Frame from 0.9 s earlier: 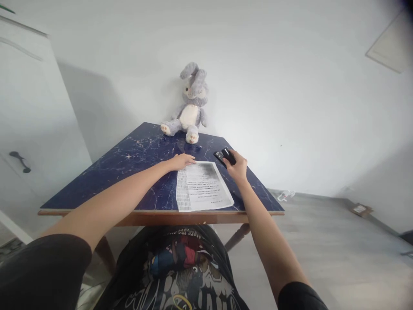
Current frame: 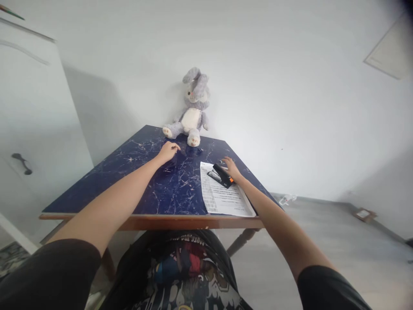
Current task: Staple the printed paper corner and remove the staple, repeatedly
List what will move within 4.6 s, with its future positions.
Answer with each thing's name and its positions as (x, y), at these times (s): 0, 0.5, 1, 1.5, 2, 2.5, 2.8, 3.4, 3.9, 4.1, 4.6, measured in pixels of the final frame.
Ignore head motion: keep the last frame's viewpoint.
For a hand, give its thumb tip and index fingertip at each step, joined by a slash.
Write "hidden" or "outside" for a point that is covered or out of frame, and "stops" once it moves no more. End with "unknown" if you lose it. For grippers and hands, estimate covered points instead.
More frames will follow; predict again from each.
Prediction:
black and orange stapler: (221, 176) (181, 167) (163, 164) (166, 166) (198, 172) (196, 170) (225, 159) (225, 168) (221, 166) stops
printed paper sheets: (225, 190) (180, 183) (162, 182) (164, 183) (199, 189) (194, 190) (198, 184) (197, 188) stops
left hand: (179, 150)/(181, 151) (118, 126)/(118, 136) (121, 126)/(120, 136) (125, 127)/(125, 139) (162, 138)/(158, 141) (187, 163)/(188, 163) (187, 158)/(189, 159) (188, 160)/(191, 160) (189, 161)/(193, 161) stops
right hand: (222, 165)/(222, 163) (181, 158)/(182, 154) (163, 157)/(160, 153) (168, 160)/(164, 152) (199, 165)/(196, 160) (197, 171)/(195, 164) (226, 157)/(222, 154) (223, 167)/(218, 164) (214, 160)/(217, 167) stops

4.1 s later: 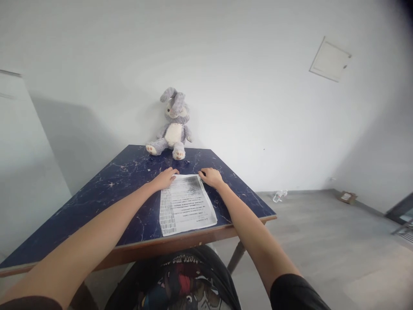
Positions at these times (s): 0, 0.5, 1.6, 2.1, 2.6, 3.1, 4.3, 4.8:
black and orange stapler: (206, 177) (205, 177) (213, 176) (204, 171) (197, 185) (204, 185) (184, 178) (187, 173)
printed paper sheets: (186, 203) (186, 204) (186, 201) (187, 203) (197, 199) (204, 197) (184, 199) (184, 198)
left hand: (174, 176)/(179, 175) (175, 176)/(179, 175) (174, 175)/(179, 174) (179, 179)/(184, 180) (165, 174)/(171, 175) (171, 173)/(178, 173) (171, 161)/(174, 168) (173, 168)/(172, 169)
right hand: (199, 172)/(202, 177) (198, 174)/(202, 178) (206, 180)/(209, 177) (200, 174)/(205, 175) (195, 188)/(197, 185) (201, 188)/(201, 180) (191, 184)/(180, 177) (194, 182)/(188, 173)

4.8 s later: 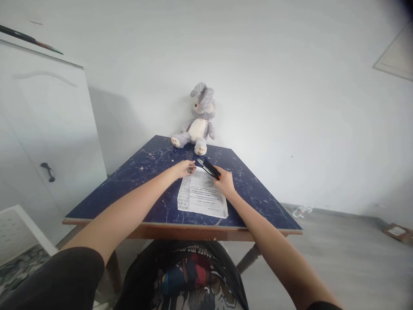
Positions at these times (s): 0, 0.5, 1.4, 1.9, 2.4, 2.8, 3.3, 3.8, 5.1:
black and orange stapler: (208, 169) (206, 178) (206, 178) (206, 178) (206, 178) (205, 177) (211, 177) stops
left hand: (195, 162)/(194, 163) (206, 160)/(205, 155) (176, 167)/(177, 165) (180, 168)/(183, 165) (186, 162)/(187, 162) (195, 159)/(196, 159) (199, 164)/(198, 165) (200, 174)/(201, 172) (195, 175)/(196, 173)
right hand: (214, 178)/(210, 169) (212, 173)/(213, 163) (229, 176)/(226, 170) (229, 177)/(225, 172) (224, 169)/(222, 167) (207, 182)/(205, 174) (213, 179)/(212, 174) stops

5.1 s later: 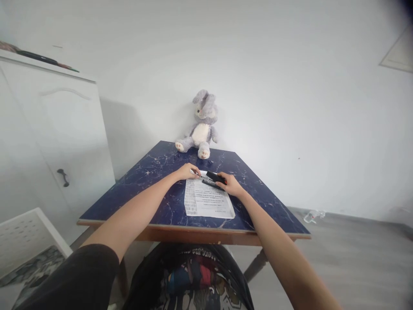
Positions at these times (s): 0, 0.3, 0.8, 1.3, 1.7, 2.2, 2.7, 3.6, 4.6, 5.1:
black and orange stapler: (215, 181) (215, 181) (211, 180) (226, 191) (236, 192) (185, 180) (201, 187) (212, 182) (232, 176) (233, 180)
printed paper sheets: (208, 195) (208, 195) (208, 195) (226, 203) (236, 204) (183, 191) (200, 199) (209, 198) (206, 190) (205, 194)
left hand: (199, 178)/(200, 176) (197, 178)/(198, 176) (203, 180)/(204, 173) (197, 169)/(195, 170) (176, 150)/(173, 156) (138, 145)/(139, 155) (151, 144)/(149, 154) (202, 178)/(205, 174) (192, 170)/(202, 164) (196, 172)/(205, 169)
right hand: (216, 182)/(216, 178) (217, 182)/(216, 178) (212, 182)/(212, 177) (227, 194)/(227, 188) (228, 180)/(226, 176) (181, 170)/(180, 166) (194, 176)/(192, 169) (215, 186)/(213, 183) (228, 171)/(229, 169) (224, 176)/(225, 177)

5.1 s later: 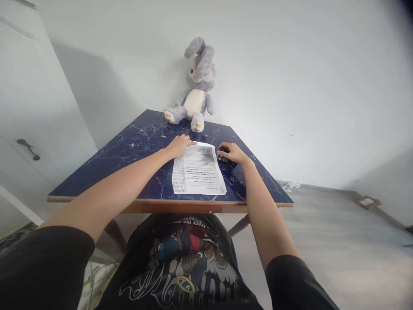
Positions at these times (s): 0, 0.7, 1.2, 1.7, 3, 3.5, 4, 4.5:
black and orange stapler: (226, 155) (226, 157) (227, 154) (206, 155) (201, 148) (200, 153) stops
printed paper sheets: (197, 169) (198, 178) (199, 173) stops
left hand: (187, 147)/(197, 144) (190, 151)/(200, 150) (187, 149)/(195, 150) (191, 152)/(197, 151) (194, 141)/(193, 142) (185, 130)/(188, 129) (205, 146)/(205, 140) (177, 132)/(178, 132)
right hand: (218, 151)/(219, 152) (210, 152)/(216, 157) (224, 150)/(228, 155) (206, 149)/(212, 155) (209, 152)/(198, 148) (201, 155)/(202, 153) (203, 148)/(201, 145) (227, 142)/(228, 138)

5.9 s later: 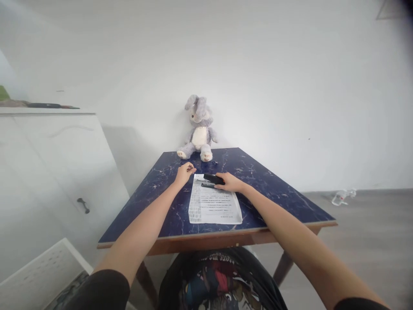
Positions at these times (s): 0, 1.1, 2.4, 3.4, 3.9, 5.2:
black and orange stapler: (213, 182) (220, 179) (219, 178) (212, 185) (251, 183) (197, 188)
printed paper sheets: (214, 200) (215, 200) (217, 199) (213, 200) (252, 197) (194, 203)
left hand: (196, 170)/(195, 170) (207, 177)/(208, 177) (206, 184)/(209, 180) (196, 176)/(196, 176) (197, 175)/(196, 177) (160, 161)/(156, 170)
right hand: (215, 186)/(215, 181) (222, 182)/(222, 179) (222, 181)/(221, 178) (214, 190)/(215, 185) (252, 170)/(248, 171) (191, 181)/(188, 176)

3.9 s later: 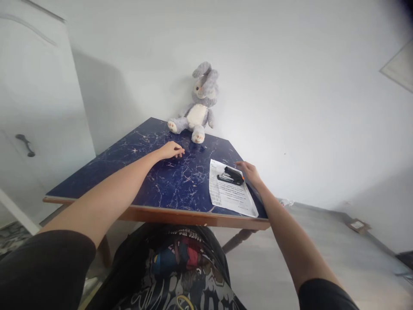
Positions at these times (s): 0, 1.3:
black and orange stapler: (230, 177) (178, 167)
printed paper sheets: (230, 189) (174, 181)
left hand: (184, 153)/(182, 155) (147, 124)/(140, 133)
right hand: (238, 165)/(232, 165) (175, 158)/(172, 152)

